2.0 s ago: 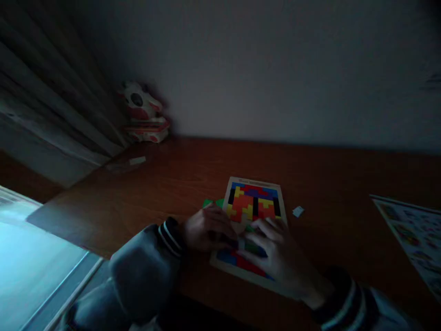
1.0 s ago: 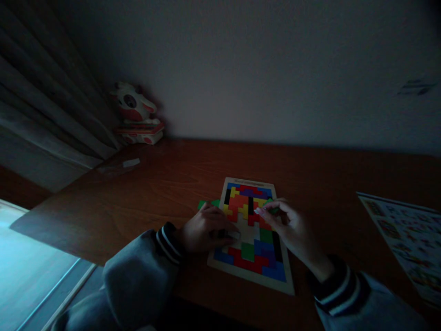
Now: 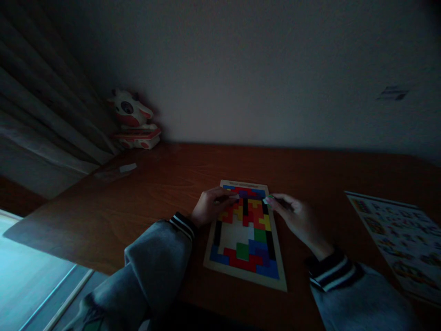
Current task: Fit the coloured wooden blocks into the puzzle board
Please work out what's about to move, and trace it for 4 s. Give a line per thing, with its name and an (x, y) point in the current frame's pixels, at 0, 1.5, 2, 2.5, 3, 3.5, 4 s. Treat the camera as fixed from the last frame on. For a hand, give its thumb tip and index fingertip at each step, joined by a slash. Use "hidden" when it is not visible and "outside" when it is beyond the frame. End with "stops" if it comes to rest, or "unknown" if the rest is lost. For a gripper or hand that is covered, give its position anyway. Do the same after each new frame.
white bar block: hidden (233, 203) (239, 203) (227, 189) (228, 191) (229, 223) (227, 219)
small white block: (267, 200) (279, 202) stops
small purple block: hidden hidden (246, 205) (239, 218) (235, 219) stops
left hand: (235, 201)/(237, 197) (233, 207)/(234, 202) (241, 207)/(237, 203) (229, 191)/(225, 190) (230, 193)/(227, 192) (225, 227)/(229, 216) (224, 222)/(228, 212)
right hand: (270, 199)/(267, 199) (252, 219)/(255, 216) (241, 212)/(242, 205) (238, 216)/(237, 209) (237, 216)/(239, 209) (240, 236)/(246, 226) (247, 223)/(252, 221)

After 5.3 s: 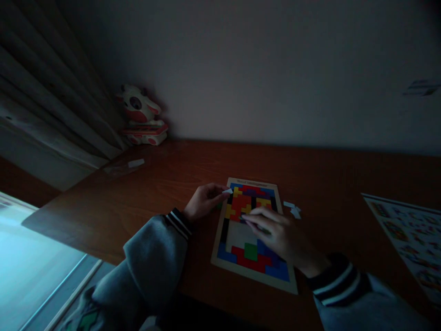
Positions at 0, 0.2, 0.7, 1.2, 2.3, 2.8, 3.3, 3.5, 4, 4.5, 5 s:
white bar block: (228, 191) (224, 188) (230, 193) (240, 213) (269, 199) (269, 200) (275, 204) (276, 203) (272, 200) (268, 210) (263, 214)
green square block: (241, 224) (234, 226) stops
green square block: hidden (218, 206) (218, 206) (218, 206) hidden hidden (247, 229) stops
left hand: (229, 195)/(230, 191) (227, 191)/(226, 187) (231, 197)/(231, 192) (239, 218)/(237, 207) (243, 229)/(248, 220) (248, 245)/(252, 238) (244, 235)/(251, 231) (236, 222)/(242, 218) (218, 215)/(224, 210) (216, 210)/(220, 207) (216, 208)/(221, 205)
right hand: (251, 224)/(241, 219) (241, 233)/(235, 232) (237, 240)/(231, 230) (246, 218)/(245, 218) (274, 198)/(272, 204) (273, 199)/(271, 204) (277, 202)/(281, 210) (279, 201)/(283, 209) (274, 204)/(270, 200) (261, 230)/(260, 212) (264, 216)/(261, 212)

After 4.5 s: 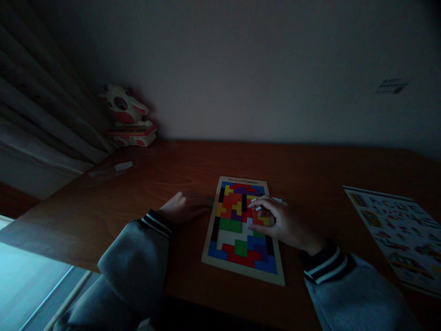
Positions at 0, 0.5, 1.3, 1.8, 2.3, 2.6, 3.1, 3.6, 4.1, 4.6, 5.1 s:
white bar block: (257, 207) (252, 211) (251, 212) (257, 211) (253, 217) (251, 215) (247, 203) (247, 206) (241, 200) stops
blue square block: (259, 244) (259, 244) (259, 244) (259, 244) (259, 244) (259, 244) (259, 244) (259, 244) (260, 242) (261, 239) (268, 215)
left hand: (207, 210)/(211, 207) (207, 207)/(212, 204) (207, 207)/(213, 204) (207, 207)/(212, 204) (207, 207)/(212, 205) (207, 207)/(212, 205) (247, 211)/(247, 204) (246, 214)/(247, 210) (240, 204)/(239, 205) (241, 206)/(240, 207) (241, 205)/(240, 203)
right hand: (251, 226)/(250, 210) (252, 213)/(250, 209) (253, 214)/(249, 207) (256, 210)/(251, 211) (250, 226)/(248, 218) (255, 212)/(250, 214) (250, 206)/(244, 205) (249, 205)/(248, 206) (248, 241)/(245, 230) (249, 241)/(253, 239) (269, 209)/(263, 205)

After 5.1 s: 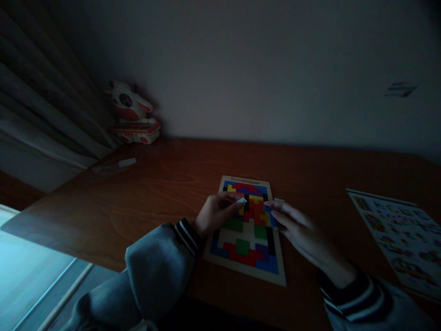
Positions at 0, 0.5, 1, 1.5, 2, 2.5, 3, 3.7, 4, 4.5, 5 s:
white bar block: (242, 200) (244, 206) (241, 202) (240, 201) (239, 201) (238, 201) (239, 204) (239, 204) (239, 204) (240, 204) (242, 210)
blue square block: (271, 215) (247, 200) (245, 196) (245, 196) (245, 196) (245, 196) (245, 196) (245, 196) (245, 196) (245, 196) (253, 205)
green square block: (260, 233) (260, 233) (261, 230) (258, 210) (252, 207) (248, 205) stops
purple L-shaped block: (262, 250) (262, 250) (262, 250) (262, 250) (262, 250) (262, 250) (263, 249) (251, 225) stops
left hand: (244, 205)/(242, 202) (246, 210)/(246, 208) (244, 205)/(242, 204) (246, 208)/(245, 199) (243, 205)/(243, 199) (243, 205)/(243, 201) (244, 206)/(244, 201) (244, 207)/(244, 202) (244, 207)/(245, 202) (246, 208)/(245, 204) (248, 213)/(249, 209)
right hand: (272, 209)/(266, 206) (253, 202)/(250, 199) (260, 237)/(255, 227) (262, 206)/(257, 206) (256, 208)/(257, 208) (258, 228)/(255, 214) (266, 261)/(257, 246) (253, 223)/(253, 221) (255, 222)/(252, 213) (258, 210)/(256, 209) (255, 214)/(252, 212)

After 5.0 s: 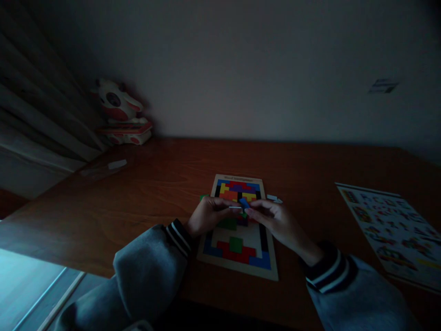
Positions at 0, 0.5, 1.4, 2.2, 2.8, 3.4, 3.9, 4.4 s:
green square block: (245, 214) (248, 209) (253, 226) hidden hidden hidden (254, 228) (254, 228)
left hand: (240, 211)/(242, 207) (237, 205)/(237, 202) (235, 204)/(235, 201) (235, 205)/(235, 202) (236, 205)/(235, 202) (236, 205)/(235, 202) (236, 205)/(235, 202) (240, 210)/(239, 207)
right hand: (247, 211)/(244, 209) (253, 207)/(248, 198) (252, 234)/(250, 223) (241, 249)/(237, 233) (235, 256)/(238, 239) (236, 244)/(238, 237) (254, 230)/(257, 221) (252, 212)/(251, 212)

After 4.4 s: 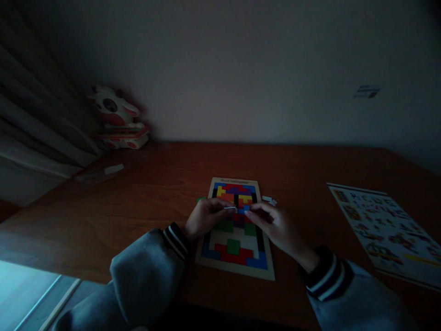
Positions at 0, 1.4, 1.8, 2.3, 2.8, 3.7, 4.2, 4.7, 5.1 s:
white bar block: (231, 208) (228, 202) (223, 191) (220, 190) (221, 220) (219, 213) (236, 225) (238, 228) (239, 231)
blue square block: (244, 210) (246, 245) stops
flat white block: (272, 203) (272, 203) (272, 203) (273, 204) (275, 210) (246, 237) (247, 238) stops
left hand: (236, 212)/(235, 209) (231, 204)/(233, 203) (222, 193)/(226, 196) (217, 190)/(220, 192) (218, 220)/(219, 219) (218, 214)/(218, 213) (236, 224)/(237, 223) (235, 221)/(235, 220) (236, 229)/(240, 224)
right hand: (247, 213)/(247, 213) (253, 246)/(251, 243) (275, 212)/(273, 202) (271, 205)/(270, 200) (272, 209)/(273, 207) (248, 236)/(246, 235) (253, 227)/(249, 224) (245, 228)/(246, 225) (256, 215)/(257, 216)

